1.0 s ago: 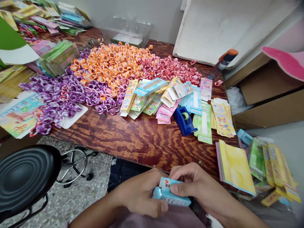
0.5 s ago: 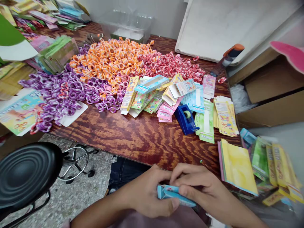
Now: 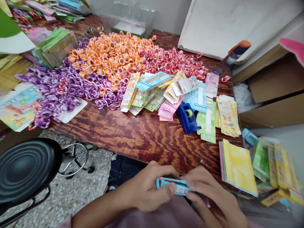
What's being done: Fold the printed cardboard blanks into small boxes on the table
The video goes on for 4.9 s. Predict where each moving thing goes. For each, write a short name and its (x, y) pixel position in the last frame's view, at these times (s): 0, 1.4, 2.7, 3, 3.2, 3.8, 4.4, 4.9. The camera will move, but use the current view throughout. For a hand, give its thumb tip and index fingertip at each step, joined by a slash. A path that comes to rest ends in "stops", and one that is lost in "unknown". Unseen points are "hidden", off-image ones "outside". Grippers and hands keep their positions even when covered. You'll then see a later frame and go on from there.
light blue printed cardboard box: (173, 186) (172, 182) (169, 195) (161, 196) (154, 200) (157, 205) (185, 210) (176, 216)
left hand: (181, 189)/(179, 189) (181, 199)/(186, 173) (178, 225)/(192, 189) (156, 190)/(181, 191) (163, 197)/(167, 208) (153, 198)/(166, 189) outside/(204, 203) outside/(197, 202)
right hand: (192, 194)/(183, 187) (181, 180)/(177, 179) (185, 194)/(187, 189) (174, 203)/(174, 201) (173, 207)/(168, 204) (174, 208)/(171, 206) (211, 214)/(198, 203) (194, 212)/(196, 211)

